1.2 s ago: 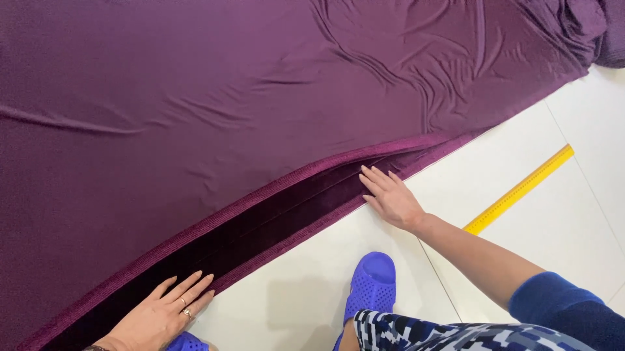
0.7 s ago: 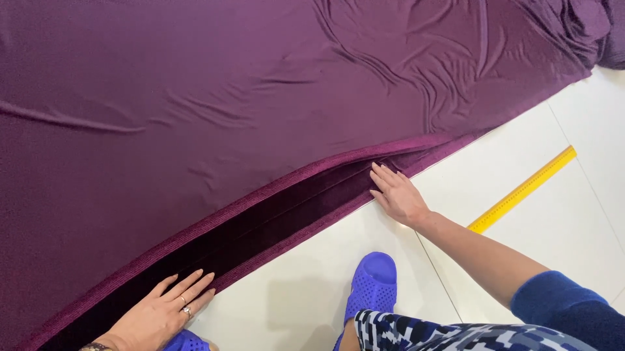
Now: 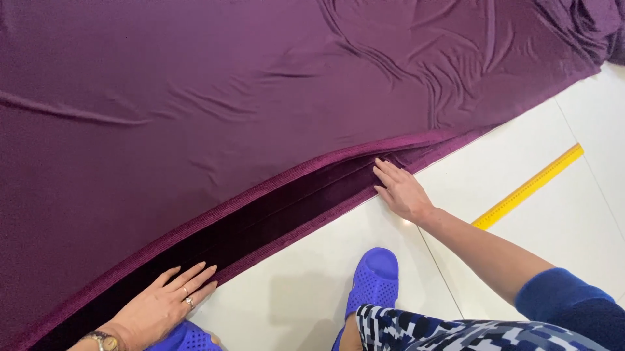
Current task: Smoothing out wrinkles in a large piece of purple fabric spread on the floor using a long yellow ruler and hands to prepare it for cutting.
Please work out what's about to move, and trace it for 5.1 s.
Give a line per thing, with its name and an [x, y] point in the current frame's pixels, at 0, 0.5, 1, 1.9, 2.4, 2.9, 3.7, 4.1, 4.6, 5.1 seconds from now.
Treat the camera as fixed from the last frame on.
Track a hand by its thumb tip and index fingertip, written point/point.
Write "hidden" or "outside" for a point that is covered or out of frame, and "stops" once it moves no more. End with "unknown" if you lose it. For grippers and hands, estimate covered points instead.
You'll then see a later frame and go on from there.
large purple velvet fabric: [251, 114] [250, 118] [249, 116] [246, 113] [243, 124] [245, 124] [236, 117] [240, 122] [238, 117] [239, 112]
left hand: [184, 308]/[215, 283] [174, 262]/[182, 245] [165, 247]/[157, 243] [136, 201]/[137, 201] [171, 276]/[170, 281] [134, 228]/[134, 235] [144, 242]/[142, 244] [136, 247]/[135, 253] [137, 243]/[137, 247] [113, 227]/[114, 225]
right hand: [377, 189]/[376, 168] [378, 168]/[374, 152] [380, 152]/[374, 141] [373, 122]/[369, 117] [389, 164]/[386, 163] [382, 145]/[378, 140] [380, 153]/[376, 146] [386, 162]/[381, 152] [430, 124]/[425, 122] [428, 61]/[422, 54]

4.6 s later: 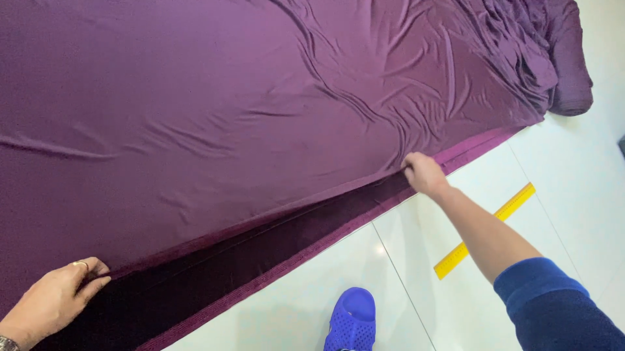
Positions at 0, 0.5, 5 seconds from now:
large purple velvet fabric: [228, 151] [230, 146] [210, 161]
left hand: [100, 282]/[100, 286] [74, 263]/[74, 260] unknown
right hand: [411, 172]/[406, 169] [413, 118]/[407, 111] [349, 226]/[344, 221]

